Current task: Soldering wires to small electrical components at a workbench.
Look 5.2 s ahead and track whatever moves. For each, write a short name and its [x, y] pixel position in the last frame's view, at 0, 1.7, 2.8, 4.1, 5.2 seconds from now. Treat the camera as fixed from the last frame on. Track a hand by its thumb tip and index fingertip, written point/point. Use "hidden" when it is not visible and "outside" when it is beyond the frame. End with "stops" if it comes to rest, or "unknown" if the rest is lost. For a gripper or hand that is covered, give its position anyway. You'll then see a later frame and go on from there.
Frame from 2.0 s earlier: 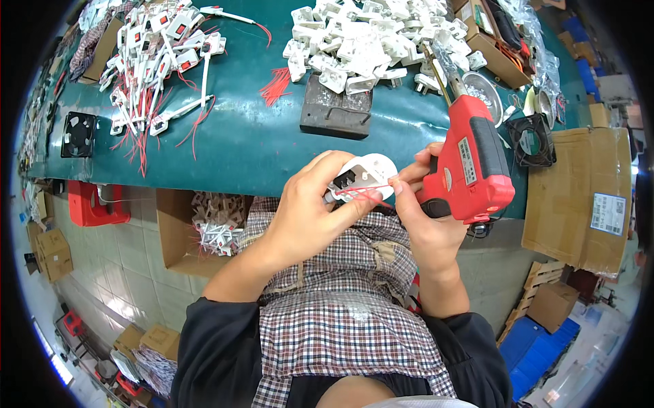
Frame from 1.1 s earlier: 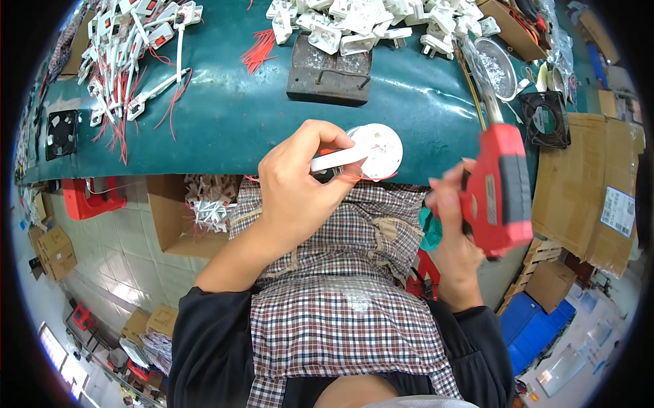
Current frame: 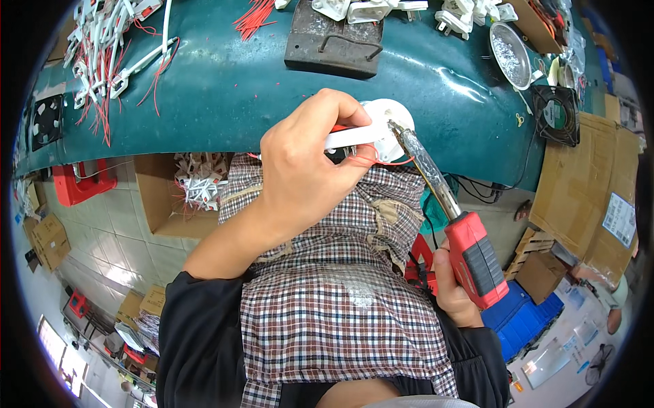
red soldering gun: [470, 248] [473, 249] [469, 177] [440, 150] [500, 255]
white switch housing with red wires: [350, 138] [358, 138] [331, 137] [347, 121] [356, 130]
left hand: [364, 134]/[356, 122] [365, 132]/[361, 122] [348, 138]/[341, 125] [368, 148]/[369, 136] [370, 147]/[377, 141]
right hand: [430, 254]/[438, 244] [430, 254]/[439, 242] [399, 185]/[433, 155] [400, 151]/[439, 131] [461, 263]/[473, 250]

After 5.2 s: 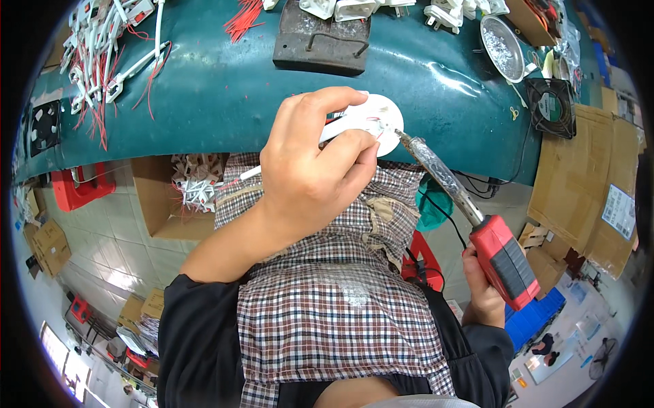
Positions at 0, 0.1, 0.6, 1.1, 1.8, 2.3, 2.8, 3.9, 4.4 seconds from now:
red soldering gun: [497, 250] [494, 248] [489, 241] [493, 243] [499, 246] [499, 242] [550, 77] [495, 140] [354, 96]
white switch housing with red wires: [345, 126] [346, 127] [348, 127] [349, 128] [349, 127] [346, 128] [343, 129] [217, 107] hidden
white square plug base: [382, 132] [382, 132] [382, 132] [382, 132] [382, 132] [382, 132] [377, 125] [277, 115] hidden
right hand: [457, 259]/[469, 245] [458, 254]/[472, 241] [461, 250]/[472, 238] [467, 253]/[478, 235] [470, 257]/[480, 235] [471, 252]/[481, 231] [491, 76]/[522, 63] [404, 151]/[438, 120] [354, 129]/[392, 90]

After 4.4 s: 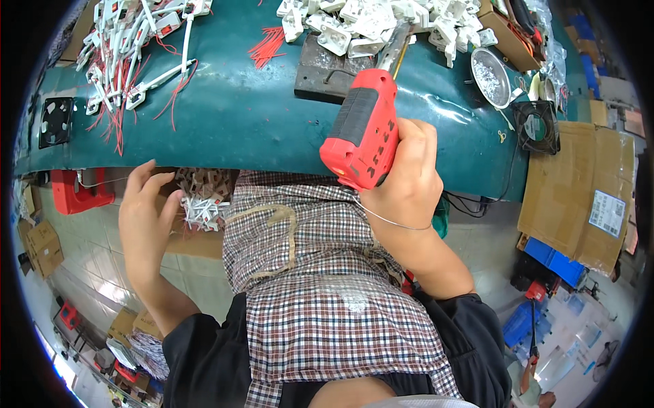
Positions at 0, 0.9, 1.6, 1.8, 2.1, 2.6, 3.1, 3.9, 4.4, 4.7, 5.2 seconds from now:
red soldering gun: [366, 124] [492, 170] [479, 144] [473, 145] [469, 143] [473, 144] [472, 146] [505, 157] [509, 201] [514, 217] [518, 183]
white square plug base: [400, 152] [385, 158] stops
white switch housing with red wires: [196, 6] [196, 6] [196, 6] [196, 6] [196, 6] [196, 6] [196, 6] [196, 6] [196, 6] [201, 1] [365, 92]
heap of white plug bases: [376, 20] [392, 8] [403, 49] [387, 59] [385, 61] [394, 50] [377, 67] [390, 34] stops
left hand: [171, 193]/[164, 177] [441, 10]/outside [451, 42]/[453, 23] [463, 1]/outside [454, 14]/outside [460, 41]/[457, 27] [465, 50]/[454, 40] [426, 54]/[445, 42] [147, 64]/[142, 65] [200, 36]/[191, 33] [327, 146]/[335, 100]
right hand: [364, 153]/[398, 120] [470, 157]/[497, 159] [462, 137]/[489, 139] [453, 136]/[485, 141] [448, 136]/[481, 140] [452, 136]/[483, 139] [454, 142]/[482, 140] [474, 144]/[498, 148] [463, 185]/[483, 176] [470, 194]/[494, 186] [426, 171]/[475, 144]

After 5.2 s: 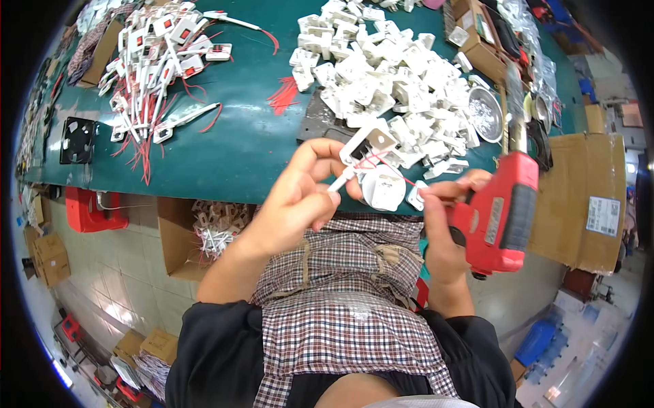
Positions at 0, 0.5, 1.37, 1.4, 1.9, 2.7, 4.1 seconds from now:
red soldering gun: [501, 206] [488, 204] [445, 211] [444, 213] [472, 206] [424, 193] [462, 276]
white switch housing with red wires: [368, 144] [389, 180] [375, 198] [376, 198] [364, 197] [357, 199] [365, 192]
left hand: [339, 186]/[345, 147] [370, 202]/[375, 179] [377, 217]/[365, 195] [374, 215]/[364, 195] [377, 218]/[368, 193] [374, 199]/[361, 189] [372, 190]/[365, 182]
right hand: [422, 203]/[461, 177] [410, 198]/[452, 174] [382, 220]/[410, 194] [381, 221]/[408, 195] [395, 221]/[412, 198] [387, 214]/[418, 178] [426, 288]/[433, 279]

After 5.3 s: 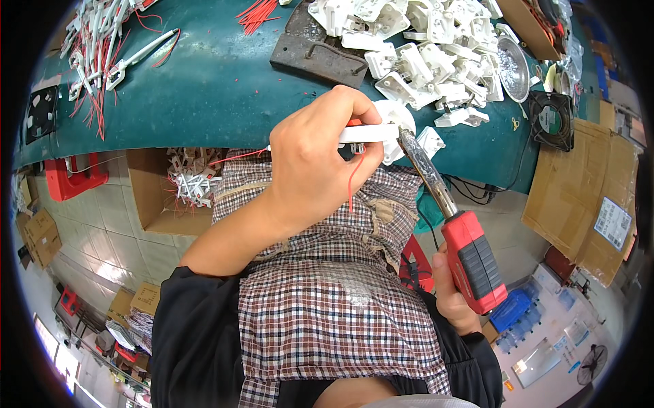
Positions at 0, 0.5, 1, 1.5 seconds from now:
red soldering gun: [468, 251] [488, 256] [399, 184] [336, 184]
white switch housing with red wires: [367, 134] [351, 132] [341, 122] [330, 111]
left hand: [375, 136]/[366, 122] [362, 133]/[354, 120] [344, 136]/[345, 111] [330, 142]/[327, 88]
right hand: [427, 259]/[437, 250] [432, 257]/[445, 241] [365, 211]/[446, 174] [314, 222]/[393, 165]

